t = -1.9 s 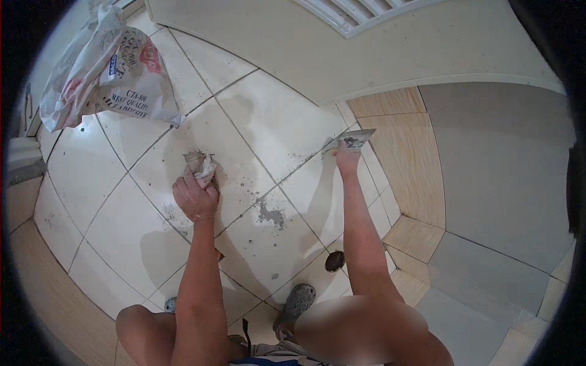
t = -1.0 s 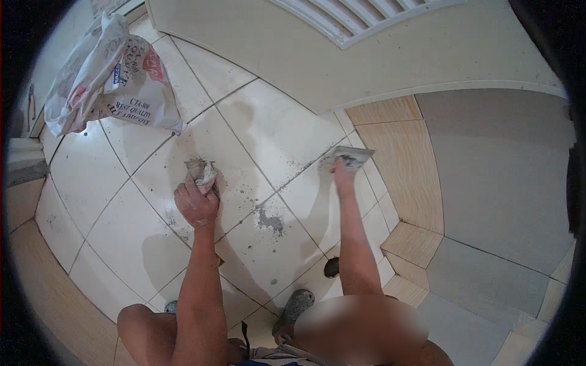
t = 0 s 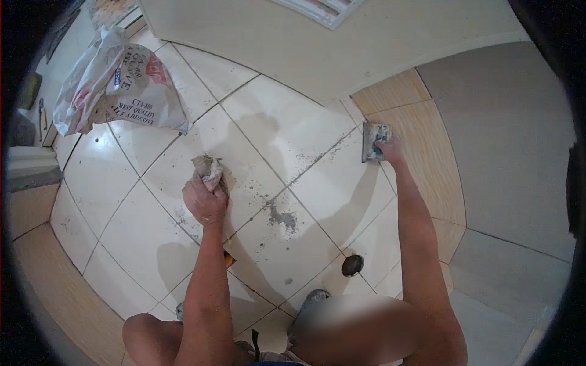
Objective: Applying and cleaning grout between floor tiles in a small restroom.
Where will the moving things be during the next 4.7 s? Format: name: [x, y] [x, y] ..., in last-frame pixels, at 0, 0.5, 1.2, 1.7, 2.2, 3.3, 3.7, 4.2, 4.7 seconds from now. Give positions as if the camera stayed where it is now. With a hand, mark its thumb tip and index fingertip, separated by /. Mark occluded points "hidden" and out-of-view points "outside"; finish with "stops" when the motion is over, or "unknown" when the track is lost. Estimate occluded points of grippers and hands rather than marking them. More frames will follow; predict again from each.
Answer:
dirty white cleaning rag: [208, 171] [208, 171] [191, 171] [305, 255] [173, 152] [301, 279] [170, 164] [307, 272] [282, 78]
flat metal grout scraper: [375, 142] [325, 158] [346, 252] [338, 274] [371, 275] [360, 260] [369, 262] [387, 261] [392, 264]
left hand: [213, 182]/[199, 172] [212, 182]/[198, 171] [200, 183]/[189, 165] [322, 274]/[329, 261] [184, 152]/[182, 144] [298, 283]/[304, 268] [167, 186]/[164, 172] [300, 292]/[317, 283] [282, 97]/[285, 84]
right hand: [374, 144]/[379, 139] [320, 158]/[333, 151] [350, 250]/[352, 248] [343, 277]/[345, 272] [376, 277]/[378, 273] [367, 263]/[368, 257] [373, 264]/[376, 259] [394, 263]/[394, 259] [397, 265]/[397, 264]

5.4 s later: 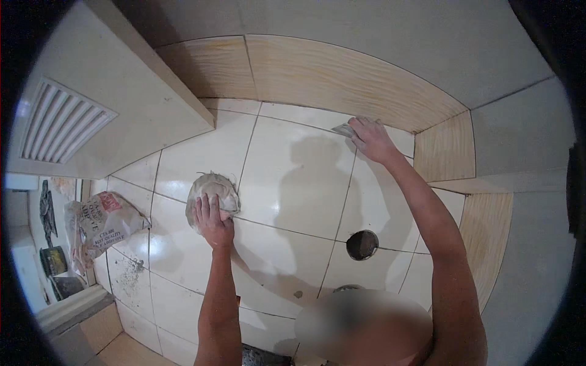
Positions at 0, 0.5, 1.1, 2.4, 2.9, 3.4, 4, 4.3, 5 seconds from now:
dirty white cleaning rag: [212, 197] [214, 197] [215, 198] [215, 201] [215, 199] [215, 198] [357, 180] [301, 129] [217, 213]
flat metal grout scraper: [353, 130] [337, 125] [341, 126] [276, 108] [346, 128] [378, 134] [398, 228] [410, 237] [432, 223]
left hand: [224, 210]/[215, 193] [227, 207]/[218, 195] [231, 207]/[220, 197] [234, 210]/[221, 196] [234, 208]/[221, 196] [230, 211]/[219, 195] [374, 200]/[376, 176] [307, 134]/[312, 121] [228, 226]/[215, 211]
right hand: [353, 135]/[354, 124] [341, 129]/[340, 121] [345, 128]/[351, 119] [275, 105]/[279, 97] [353, 132]/[352, 122] [382, 136]/[375, 125] [407, 229]/[412, 222] [415, 237]/[420, 229] [439, 220]/[442, 217]

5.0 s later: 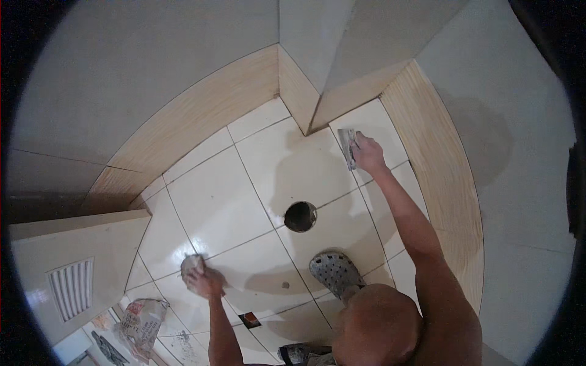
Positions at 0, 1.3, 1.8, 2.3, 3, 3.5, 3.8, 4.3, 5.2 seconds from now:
dirty white cleaning rag: [193, 269] [182, 256] [168, 257] [182, 259] [189, 262] [191, 267] [221, 251] [208, 239] [178, 305]
flat metal grout scraper: [349, 147] [419, 298] [389, 308] [400, 308] [404, 266] [394, 249] [407, 252] [411, 252] [286, 217]
left hand: [207, 272]/[191, 268] [196, 256]/[175, 251] [181, 252]/[157, 245] [200, 261]/[177, 254] [208, 263]/[186, 257] [206, 267]/[186, 260] [233, 265]/[231, 258] [223, 240]/[214, 230] [186, 295]/[173, 296]
right hand: [352, 140]/[356, 134] [423, 296]/[428, 297] [390, 306]/[398, 307] [402, 306]/[410, 306] [404, 266]/[412, 267] [401, 251]/[401, 251] [414, 254]/[416, 252] [423, 253]/[421, 247] [297, 216]/[294, 212]

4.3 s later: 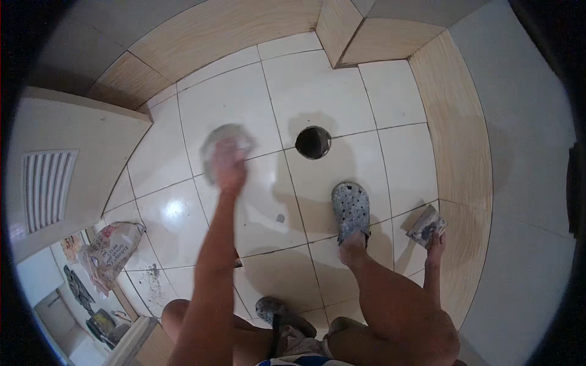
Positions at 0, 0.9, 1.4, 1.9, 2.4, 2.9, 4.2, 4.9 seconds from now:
dirty white cleaning rag: [226, 150] [169, 221] stops
flat metal grout scraper: [426, 226] [316, 141] [306, 138] [307, 147] [269, 150] [269, 151] [294, 114] [308, 119]
left hand: [241, 155]/[235, 142] [181, 212]/[167, 211] [182, 209]/[168, 207] stops
right hand: [437, 230]/[436, 225] [329, 141]/[326, 137] [317, 138]/[310, 133] [321, 147]/[317, 143] [276, 155]/[277, 149] [279, 152]/[276, 150] [286, 108]/[291, 94] [305, 114]/[312, 103]

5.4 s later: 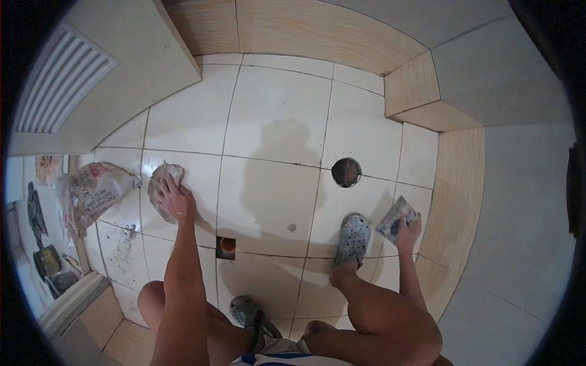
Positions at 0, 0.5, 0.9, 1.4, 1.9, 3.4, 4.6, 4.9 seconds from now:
dirty white cleaning rag: [166, 188] [327, 189] [314, 152] [154, 207] [156, 210] [157, 210] [169, 184] [181, 185]
flat metal grout scraper: [397, 221] [385, 244] [396, 252] [346, 186] [323, 191] [297, 157] [273, 226] [273, 224]
left hand: [177, 184]/[168, 176] [339, 206]/[346, 190] [314, 159]/[320, 145] [154, 214]/[146, 215] [154, 217]/[144, 218] [156, 217]/[144, 217] [181, 190]/[173, 184] [205, 202]/[189, 181]
right hand: [404, 214]/[408, 213] [391, 240]/[393, 242] [403, 248]/[404, 246] [349, 190]/[350, 185] [321, 186]/[322, 183] [296, 167]/[294, 160] [282, 242]/[276, 215] [279, 234]/[275, 210]

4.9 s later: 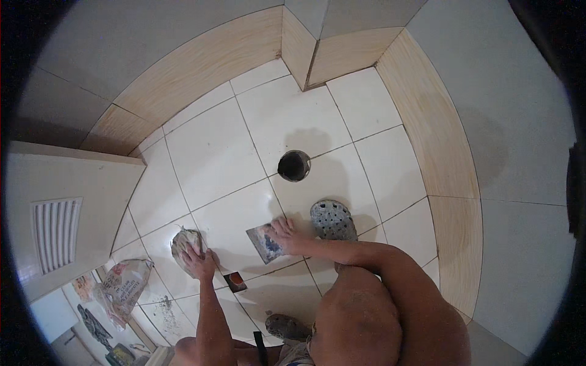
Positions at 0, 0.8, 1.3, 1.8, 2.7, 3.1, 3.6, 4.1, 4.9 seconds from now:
dirty white cleaning rag: [187, 247] [192, 247] [287, 266] [202, 355] [206, 332] stops
flat metal grout scraper: [268, 242] [273, 236] [288, 219] [284, 210] [244, 218] [227, 273] [221, 294] [221, 292] [242, 294]
left hand: [208, 251]/[187, 242] [205, 257]/[188, 241] [290, 291]/[285, 272] [203, 349]/[197, 352] [206, 309]/[190, 306] [233, 273]/[223, 268] [218, 298]/[219, 298] [215, 293]/[215, 296] [232, 302]/[231, 301]
right hand: [279, 248]/[264, 229] [279, 230]/[266, 213] [294, 218]/[286, 203] [287, 210]/[281, 200] [243, 217]/[235, 204] [243, 245]/[246, 243] [255, 214]/[248, 211] [255, 216]/[249, 213] [252, 220]/[248, 218]

